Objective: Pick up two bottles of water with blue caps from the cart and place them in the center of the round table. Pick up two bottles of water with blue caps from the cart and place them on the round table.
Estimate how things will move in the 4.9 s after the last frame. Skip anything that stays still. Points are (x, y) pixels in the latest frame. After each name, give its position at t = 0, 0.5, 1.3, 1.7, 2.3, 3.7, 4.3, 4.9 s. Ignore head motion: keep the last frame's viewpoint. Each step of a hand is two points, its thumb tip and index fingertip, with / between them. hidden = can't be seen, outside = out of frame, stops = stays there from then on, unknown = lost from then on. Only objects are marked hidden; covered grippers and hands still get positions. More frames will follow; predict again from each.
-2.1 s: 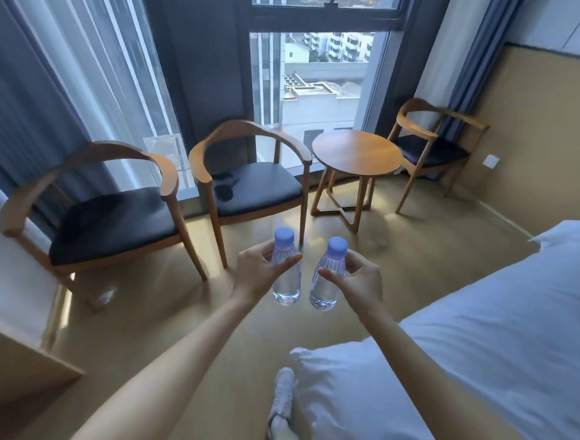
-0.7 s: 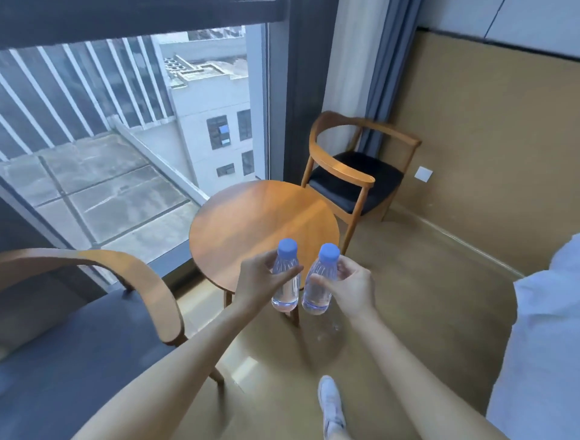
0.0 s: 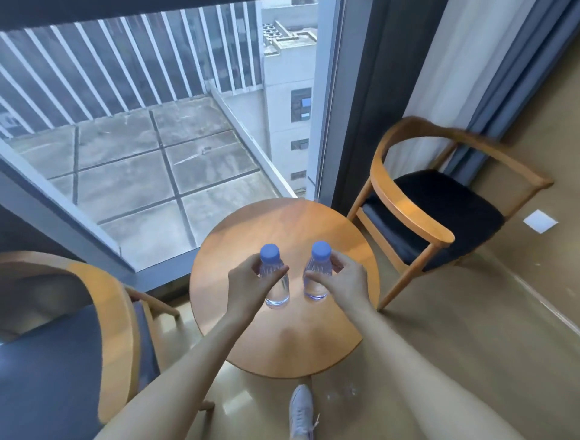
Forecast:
small blue-capped water bottle: (274, 277) (275, 258) (282, 265) (279, 274) (274, 258) (295, 312) hidden hidden
small blue-capped water bottle: (318, 272) (303, 251) (300, 254) (299, 261) (293, 247) (317, 309) hidden hidden
left hand: (287, 268)/(278, 267) (285, 252)/(276, 251) (290, 259)/(280, 256) (290, 285)/(274, 268) (279, 270)/(272, 255) outside unknown
right hand: (306, 274)/(316, 252) (298, 256)/(302, 239) (294, 262)/(295, 244) (298, 274)/(299, 255) (292, 263)/(291, 247) (80, 312)/(53, 251) unknown

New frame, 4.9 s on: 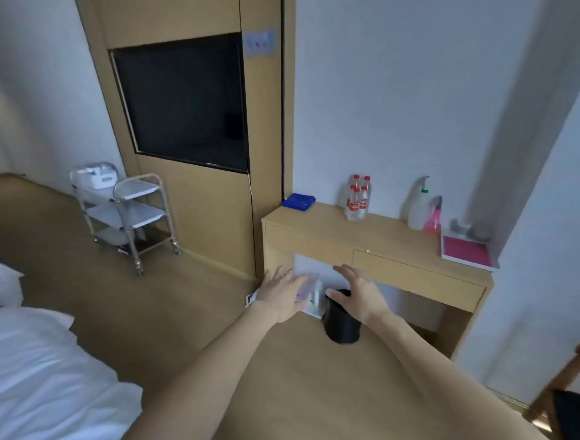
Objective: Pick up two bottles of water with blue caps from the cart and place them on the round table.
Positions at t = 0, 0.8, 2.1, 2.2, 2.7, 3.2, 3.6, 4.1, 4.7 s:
left hand: (307, 297)/(306, 273) (210, 199)/(204, 194) (99, 160)/(95, 158) (95, 160)/(90, 158) (62, 157)/(59, 155) (70, 157)/(70, 157) (83, 162)/(82, 162) (89, 166)/(91, 165) (91, 162)/(88, 164)
right hand: (329, 291)/(334, 266) (215, 198)/(218, 190) (107, 162)/(108, 159) (101, 162)/(103, 160) (71, 157)/(74, 155) (93, 159)/(98, 156) (100, 165)/(107, 162) stops

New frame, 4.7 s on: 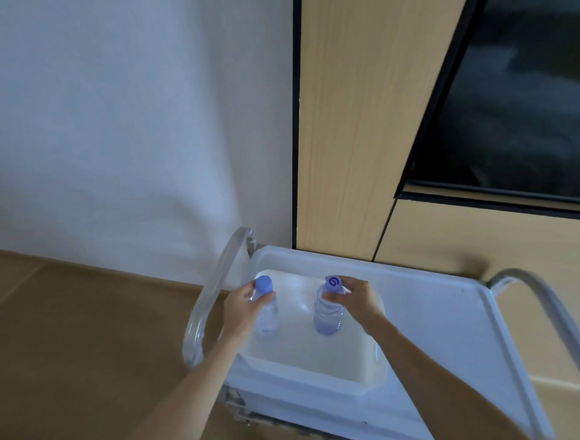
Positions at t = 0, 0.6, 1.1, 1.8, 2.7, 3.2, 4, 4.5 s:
small blue-capped water bottle: (265, 307) (347, 274) outside hidden hidden hidden hidden hidden
wide ribbed water bottle with blue logo cap: (330, 307) (400, 291) outside hidden hidden hidden hidden hidden
left hand: (276, 291)/(263, 301) (372, 263)/(361, 243) outside unknown
right hand: (327, 295)/(327, 282) (402, 272)/(413, 257) outside unknown

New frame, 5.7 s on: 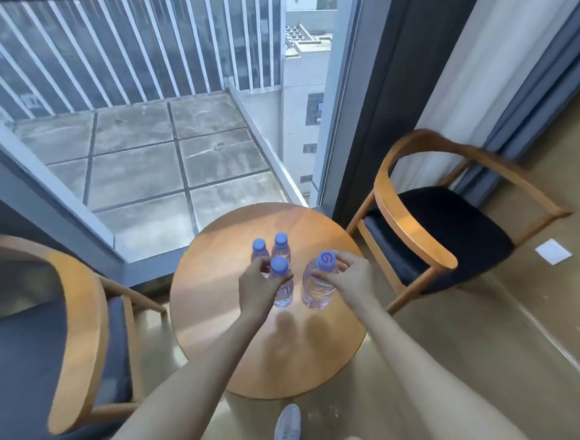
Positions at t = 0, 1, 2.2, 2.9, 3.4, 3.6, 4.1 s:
wide ribbed water bottle with blue logo cap: (320, 281) (325, 265) (317, 267) (321, 273) (324, 275) (331, 281) (343, 299)
left hand: (291, 273)/(281, 265) (282, 267)/(273, 261) (315, 296)/(300, 277) (323, 291)/(310, 270) (326, 292)/(312, 270) (333, 298)/(320, 275) (345, 319)/(331, 293)
right hand: (311, 273)/(319, 256) (317, 265)/(319, 249) (309, 263)/(312, 252) (317, 281)/(317, 255) (323, 289)/(324, 262) (330, 295)/(331, 267) (344, 315)/(344, 285)

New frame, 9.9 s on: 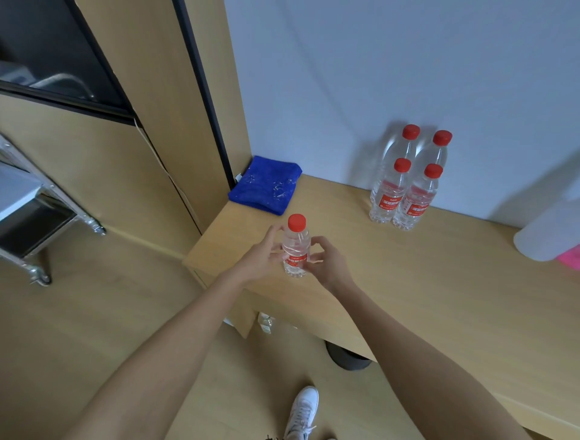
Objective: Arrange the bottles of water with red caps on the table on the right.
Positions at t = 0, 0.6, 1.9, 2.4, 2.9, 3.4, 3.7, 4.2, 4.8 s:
small red-capped water bottle: (295, 247) (299, 241) (303, 235) (302, 235) (302, 235) (302, 235) (302, 235) (302, 235) hidden
left hand: (291, 254)/(288, 226) (293, 247)/(291, 223) (300, 244)/(299, 215) (293, 268)/(279, 225) (294, 288)/(286, 256) (246, 351)/(266, 308) (224, 359)/(254, 314) (175, 365)/(203, 314) outside
right hand: (297, 262)/(307, 245) (302, 256)/(309, 240) (300, 248)/(311, 227) (314, 260)/(329, 233) (363, 275)/(386, 246) (319, 389)/(364, 352) (319, 419)/(377, 379) (244, 391)/(293, 338) outside

